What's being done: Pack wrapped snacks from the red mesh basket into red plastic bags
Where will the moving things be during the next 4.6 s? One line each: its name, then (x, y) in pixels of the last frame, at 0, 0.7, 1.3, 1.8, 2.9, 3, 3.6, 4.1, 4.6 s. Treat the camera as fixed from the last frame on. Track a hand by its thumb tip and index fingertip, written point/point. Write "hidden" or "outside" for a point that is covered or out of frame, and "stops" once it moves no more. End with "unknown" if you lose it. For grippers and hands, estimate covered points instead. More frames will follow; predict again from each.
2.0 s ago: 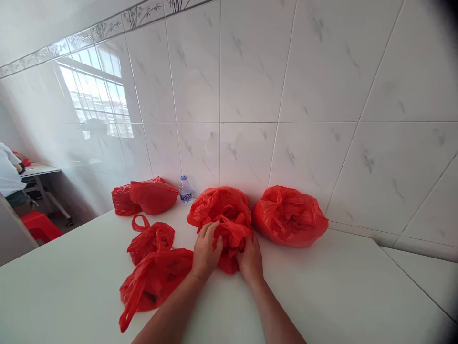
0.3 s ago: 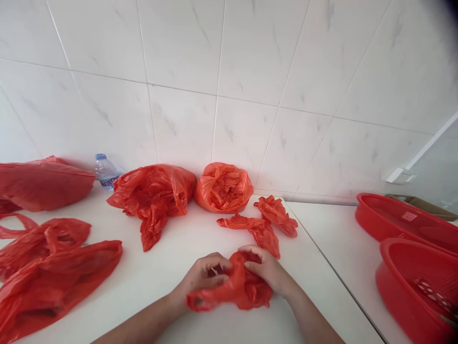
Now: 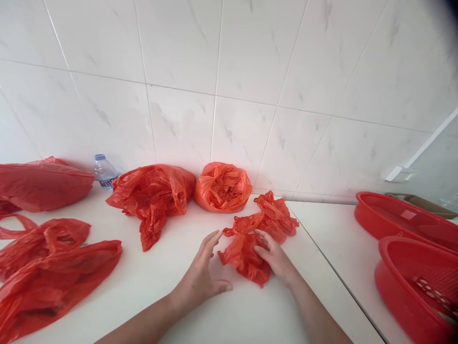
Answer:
red plastic bag: (245, 256) (227, 253) (226, 250) (222, 256) (234, 250) (227, 249) (249, 264) (246, 261) (246, 260)
left hand: (227, 280)/(224, 236) (210, 262)/(214, 257) (212, 243)/(212, 251) (209, 244)/(204, 259) (211, 251)/(210, 243) (234, 278)/(244, 284) (212, 266)/(223, 252) (213, 260)/(219, 236) (213, 254)/(223, 233)
right hand: (255, 244)/(253, 230) (240, 269)/(237, 256) (250, 263)/(245, 257) (269, 252)/(257, 238) (246, 256)/(252, 248) (248, 264)/(246, 249) (274, 253)/(269, 251) (271, 263)/(264, 240) (248, 296)/(243, 250)

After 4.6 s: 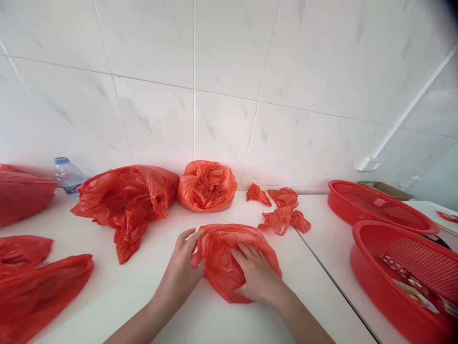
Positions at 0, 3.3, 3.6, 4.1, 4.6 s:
bunch of wrapped snacks: (409, 283) (382, 258) (264, 247) (237, 263) (237, 263)
left hand: (197, 258)/(207, 235) (214, 269)/(213, 249) (213, 270)/(212, 247) stops
right hand: (235, 296)/(230, 250) (367, 247)/(373, 249) (265, 254)/(257, 240) (374, 271)/(365, 256) (398, 252)/(395, 265)

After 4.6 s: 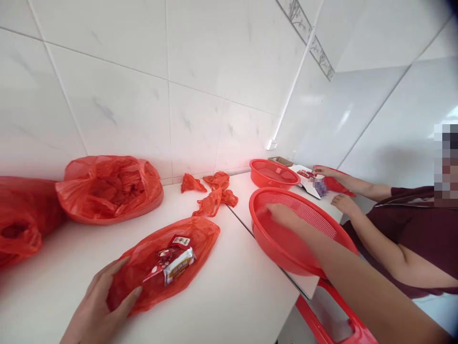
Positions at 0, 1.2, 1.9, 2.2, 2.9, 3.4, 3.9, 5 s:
red plastic bag: (165, 263) (166, 260) (161, 251) (162, 245) (150, 248) (129, 248) (135, 244) (150, 246)
bunch of wrapped snacks: (174, 260) (174, 260) (166, 255) (172, 242) hidden hidden (150, 242) hidden
left hand: (136, 282)/(131, 256) (112, 280)/(100, 257) (96, 286)/(77, 247) (137, 257)/(139, 246) (87, 215)/(83, 220) (18, 186)/outside (81, 196)/(73, 201) (134, 201)/(131, 212)
right hand: (276, 203)/(275, 211) (207, 219)/(205, 220) (202, 228)/(210, 214) (206, 220)/(210, 226) (203, 171)/(202, 174) (202, 163)/(192, 170) (155, 183)/(140, 171) (158, 188)/(139, 205)

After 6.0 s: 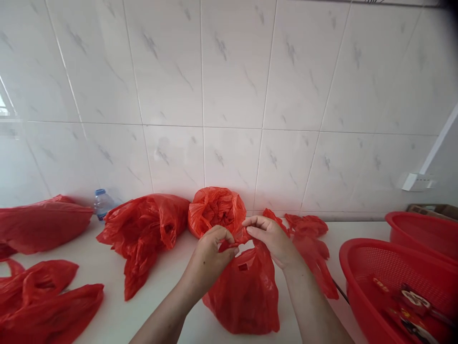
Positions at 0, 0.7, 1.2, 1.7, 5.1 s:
red plastic bag: (315, 260) (315, 260) (315, 260) (315, 260) (308, 249)
left hand: (234, 248)/(232, 250) (221, 325)/(217, 261) (256, 320)/(242, 256) (244, 304)/(237, 266) unknown
right hand: (248, 230)/(243, 225) (263, 240)/(254, 243) (261, 324)/(250, 259) (251, 286)/(251, 285) (297, 256)/(304, 242)

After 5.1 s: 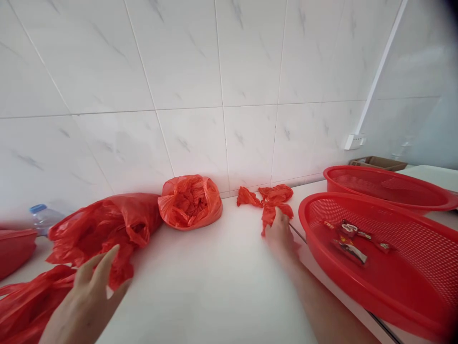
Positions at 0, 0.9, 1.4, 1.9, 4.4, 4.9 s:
red plastic bag: (273, 214) (223, 250) (220, 261) (221, 253) (228, 293) (227, 280)
right hand: (266, 221)/(271, 209) (258, 222)/(258, 232) (232, 257)/(226, 249) (224, 277)/(224, 262) unknown

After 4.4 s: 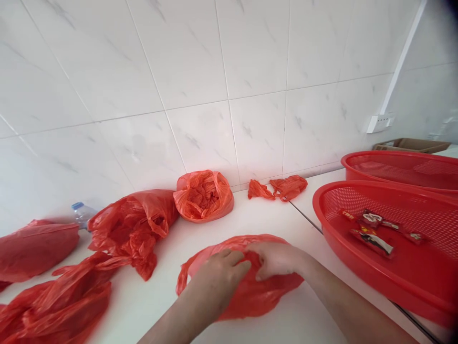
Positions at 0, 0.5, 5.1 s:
red plastic bag: (243, 277) (241, 265) hidden
left hand: (229, 280)/(248, 269) (220, 270)/(236, 265) unknown

